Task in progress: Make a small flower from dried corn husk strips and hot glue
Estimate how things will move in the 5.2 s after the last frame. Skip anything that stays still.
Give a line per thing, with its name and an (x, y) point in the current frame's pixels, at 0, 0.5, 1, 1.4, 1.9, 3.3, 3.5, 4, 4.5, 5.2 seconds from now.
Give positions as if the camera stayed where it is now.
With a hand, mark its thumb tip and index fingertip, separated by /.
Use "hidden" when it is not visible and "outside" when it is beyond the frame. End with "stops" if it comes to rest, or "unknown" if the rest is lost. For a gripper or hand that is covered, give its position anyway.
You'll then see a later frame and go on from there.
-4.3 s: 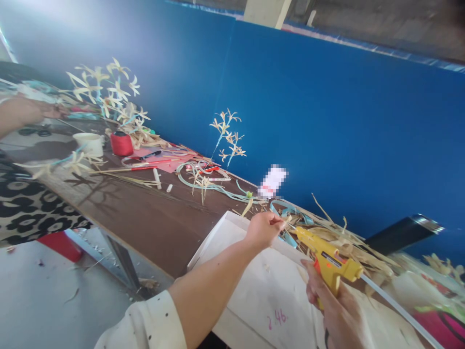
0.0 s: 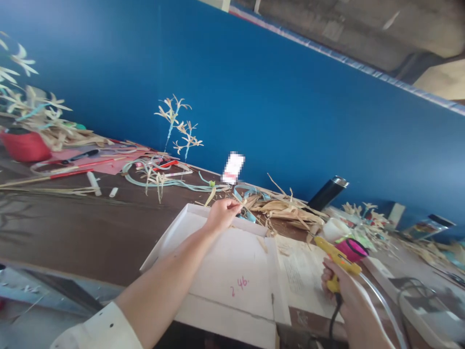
yellow hot glue gun: (339, 263) (320, 259) (305, 256) stops

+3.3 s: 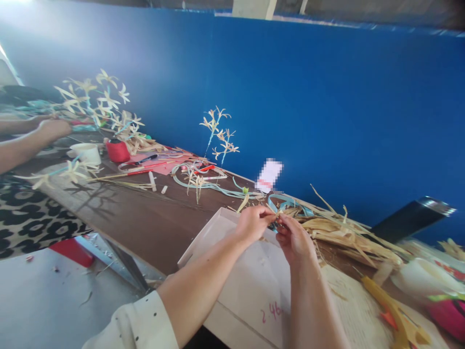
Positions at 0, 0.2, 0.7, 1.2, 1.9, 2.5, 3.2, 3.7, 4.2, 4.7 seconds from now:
small corn husk flower: (280, 214) (280, 214) (280, 214) (279, 213) (276, 210) (274, 205) (272, 204) stops
left hand: (276, 216)/(276, 218) (277, 217)/(276, 218) (277, 216)/(275, 217) (276, 216)/(275, 215) (277, 211)/(273, 213) (274, 209)/(271, 209) (268, 203)/(267, 204) (268, 205)/(269, 205) stops
right hand: (282, 214)/(281, 217) (281, 215)/(281, 217) (282, 215)/(281, 216) (282, 215)/(281, 215) (277, 216)/(277, 212) (270, 215)/(270, 214) (273, 213)/(273, 212) (270, 214)/(269, 212) stops

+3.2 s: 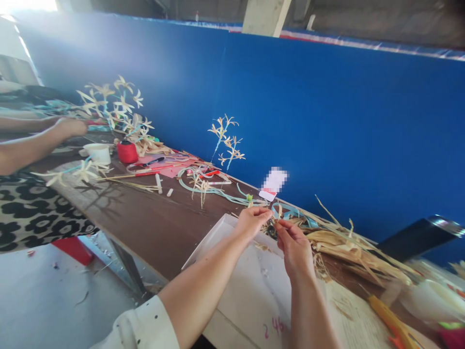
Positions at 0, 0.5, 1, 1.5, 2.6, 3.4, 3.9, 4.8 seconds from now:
small corn husk flower: (278, 213) (275, 212) (275, 213) (276, 213) (279, 214) (282, 221) stops
left hand: (274, 212)/(273, 213) (274, 214)/(275, 214) (274, 215)/(274, 215) (276, 216)/(275, 215) (279, 218)/(276, 218) (280, 216)/(278, 219) (282, 223)/(280, 224) (283, 227)/(280, 224)
right hand: (278, 223)/(278, 222) (275, 224)/(274, 222) (274, 224)/(273, 222) (275, 223)/(274, 222) (277, 223)/(277, 223) (289, 222)/(289, 222) (288, 223)/(287, 219) (289, 224)/(288, 225)

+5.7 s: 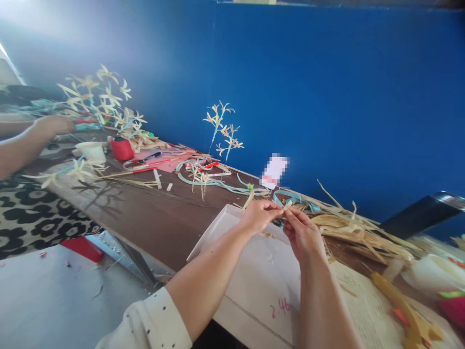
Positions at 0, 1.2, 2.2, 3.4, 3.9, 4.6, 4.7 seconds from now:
small corn husk flower: (286, 207) (283, 208) (281, 200) (283, 199) (277, 200) stops
left hand: (284, 212)/(283, 211) (279, 211)/(280, 212) (277, 204)/(278, 204) (275, 202)/(272, 193) (277, 204)/(274, 204) (276, 205)/(276, 203) (280, 207)/(277, 200)
right hand: (286, 211)/(285, 209) (283, 211)/(283, 209) (278, 213)/(276, 208) (280, 211)/(280, 211) (274, 212)/(274, 211) stops

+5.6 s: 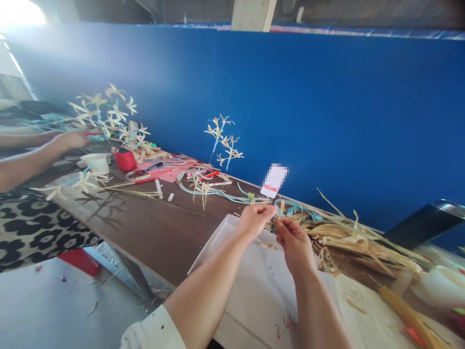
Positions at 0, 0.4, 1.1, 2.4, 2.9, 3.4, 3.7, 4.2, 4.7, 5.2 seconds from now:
small corn husk flower: (280, 209) (280, 208) (280, 209) (267, 200) (265, 200) (270, 205) (279, 211) (283, 210) stops
corn husk petal strip: hidden hidden hidden (263, 245) (263, 245) (288, 227) (291, 222) stops
left hand: (277, 209)/(278, 209) (280, 213)/(281, 214) (279, 215)/(281, 216) (266, 206)/(268, 207) (267, 206)/(268, 207) (273, 211)/(272, 211) (283, 216)/(281, 218) (286, 216)/(286, 217) (284, 216)/(284, 216) (286, 219)/(284, 220)
right hand: (278, 220)/(278, 220) (277, 221)/(276, 221) (277, 221)/(277, 222) (270, 246)/(269, 245) (268, 245)/(264, 246) (299, 222)/(302, 229) (302, 221)/(303, 226) (303, 219)/(299, 220) (292, 221)/(295, 217) (292, 221)/(296, 220)

